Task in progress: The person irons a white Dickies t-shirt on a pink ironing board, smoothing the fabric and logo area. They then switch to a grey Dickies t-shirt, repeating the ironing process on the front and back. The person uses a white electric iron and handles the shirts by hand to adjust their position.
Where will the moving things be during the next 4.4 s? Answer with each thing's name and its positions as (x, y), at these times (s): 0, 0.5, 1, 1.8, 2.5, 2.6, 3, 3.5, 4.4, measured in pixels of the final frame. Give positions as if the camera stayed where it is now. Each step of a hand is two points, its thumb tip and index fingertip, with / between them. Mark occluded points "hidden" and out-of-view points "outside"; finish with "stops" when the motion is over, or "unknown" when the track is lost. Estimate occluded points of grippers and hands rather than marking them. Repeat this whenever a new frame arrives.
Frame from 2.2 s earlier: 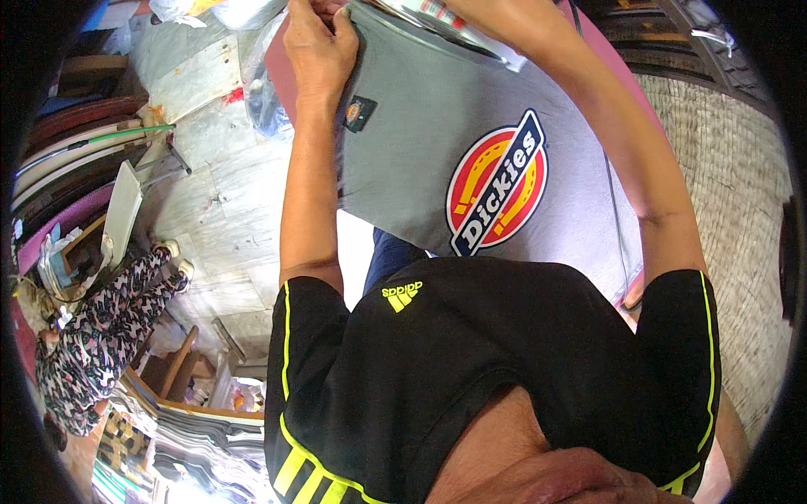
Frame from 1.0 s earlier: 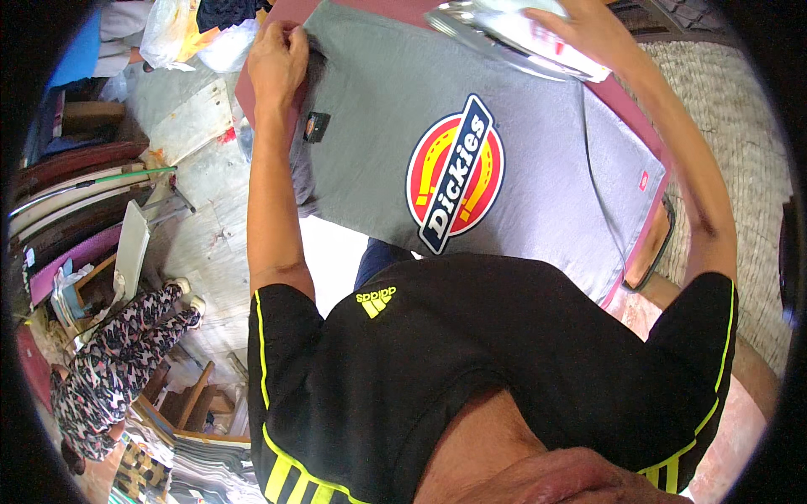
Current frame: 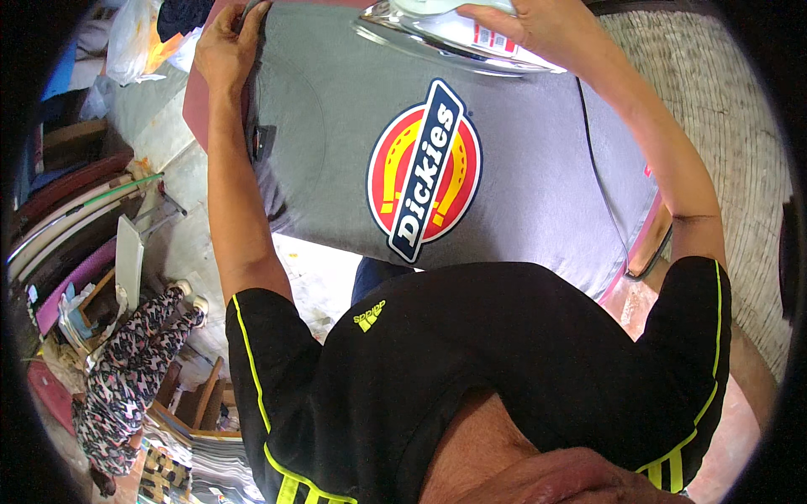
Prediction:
grey Dickies tank top: (454, 154) (452, 151) (454, 157) (449, 147) (453, 162) (455, 157) (472, 148) (495, 151) (475, 162)
white electric iron: (460, 31) (623, 119) (557, 129) (597, 266) (592, 144) (604, 151) (655, 227) (660, 246) (659, 250)
left hand: (263, 7)/(248, 18) (271, 0)/(253, 8) (263, 4)/(247, 11) (246, 3)/(233, 13) (257, 3)/(239, 16) (255, 2)/(238, 10) (261, 119)/(206, 105) (370, 243)/(371, 230) (418, 261)/(398, 232)
right hand: (472, 20)/outside (638, 94)/(642, 87) (564, 124)/(583, 114) (625, 261)/(616, 259) (598, 127)/(612, 106) (610, 133)/(629, 115) (676, 206)/(673, 207) (679, 239)/(671, 237) (564, 69)/(576, 46)

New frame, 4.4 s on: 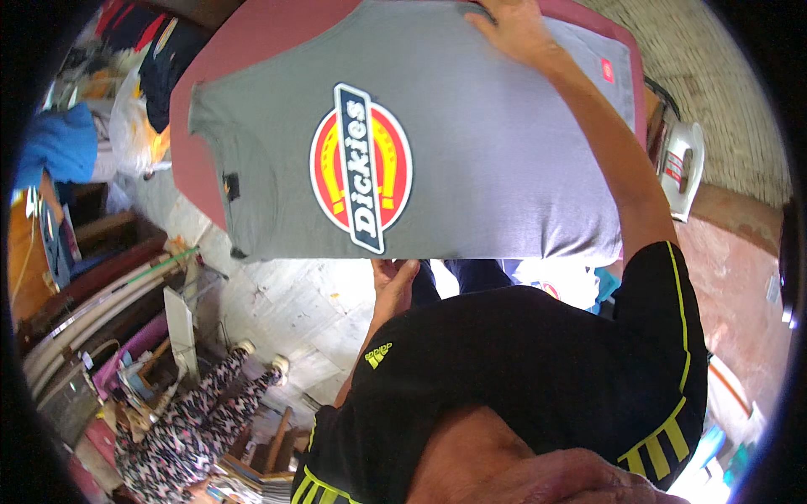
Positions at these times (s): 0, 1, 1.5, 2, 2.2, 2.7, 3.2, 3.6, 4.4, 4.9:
grey Dickies tank top: (429, 145) (558, 370) (531, 194) (634, 26) (507, 183) (474, 233) (481, 160) (476, 148) (476, 138) (462, 156)
left hand: (412, 259)/(389, 238) (350, 391)/(338, 349) unknown

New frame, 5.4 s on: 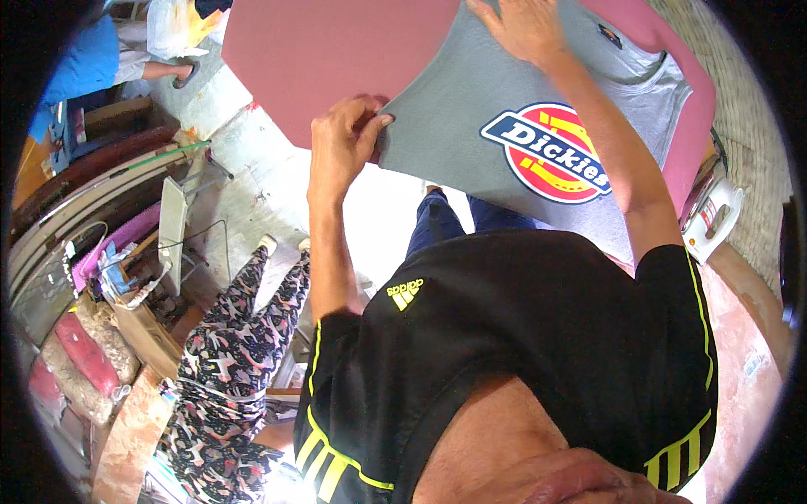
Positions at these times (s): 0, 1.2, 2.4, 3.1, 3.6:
white electric iron: (712, 217) (712, 217) (655, 232) (653, 208) (670, 155)
left hand: (389, 117)/(380, 110) (649, 120)/(670, 100) (670, 104)/(678, 69) (666, 91)/(676, 67) (658, 45)/(664, 45)
right hand: (477, 4)/outside (663, 96)/(673, 82) (657, 236)/(674, 230) (661, 211)/(669, 215) (693, 131)/(710, 136)

